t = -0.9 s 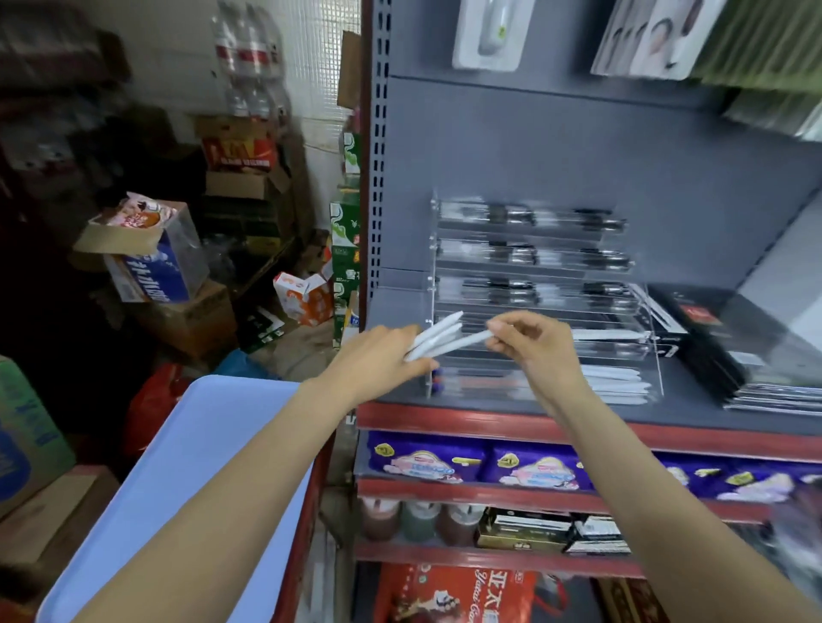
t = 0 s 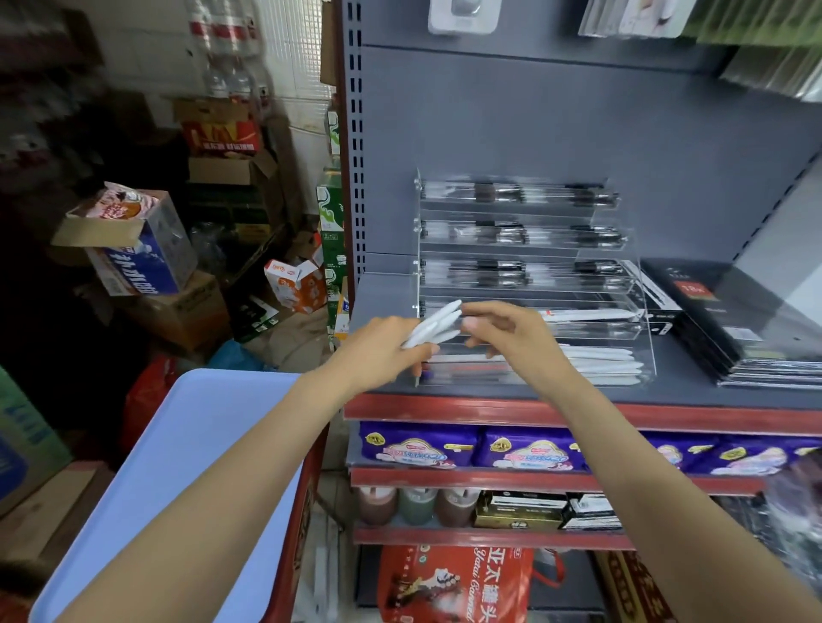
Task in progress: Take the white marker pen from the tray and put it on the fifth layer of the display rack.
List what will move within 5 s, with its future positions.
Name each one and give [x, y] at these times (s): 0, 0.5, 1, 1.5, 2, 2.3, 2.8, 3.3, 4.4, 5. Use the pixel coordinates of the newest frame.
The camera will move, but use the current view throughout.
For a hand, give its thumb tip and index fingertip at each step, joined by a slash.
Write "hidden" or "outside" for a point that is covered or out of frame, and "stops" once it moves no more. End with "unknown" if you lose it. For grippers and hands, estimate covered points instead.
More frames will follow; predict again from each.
bunch of white marker pens: [432, 326] [422, 301] [445, 318] [419, 295] [434, 309] [457, 310] [441, 297] [466, 326] hidden hidden
white marker pen: hidden [485, 332] [477, 351] hidden hidden hidden hidden hidden hidden hidden
white marker pen: hidden hidden hidden [488, 329] [466, 351] hidden hidden hidden hidden hidden
white marker pen: hidden hidden hidden hidden hidden [474, 328] [479, 355] hidden hidden hidden
white marker pen: hidden hidden hidden hidden hidden hidden hidden hidden [448, 347] [479, 337]
left hand: [436, 344]/[427, 347] [431, 314]/[422, 313] [459, 341]/[440, 336] [434, 308]/[424, 315] [434, 322]/[429, 338] [468, 325]/[467, 335] [434, 310]/[429, 309] [468, 334]/[471, 325] [443, 354]/[442, 349] [460, 337]/[467, 328]
right hand: [465, 325]/[457, 317] [532, 327]/[530, 322] [504, 342]/[500, 337] [526, 323]/[526, 317] [491, 343]/[486, 339] [487, 325]/[484, 321] [517, 348]/[515, 347] [505, 331]/[499, 328] [506, 351]/[504, 350] [509, 333]/[501, 321]

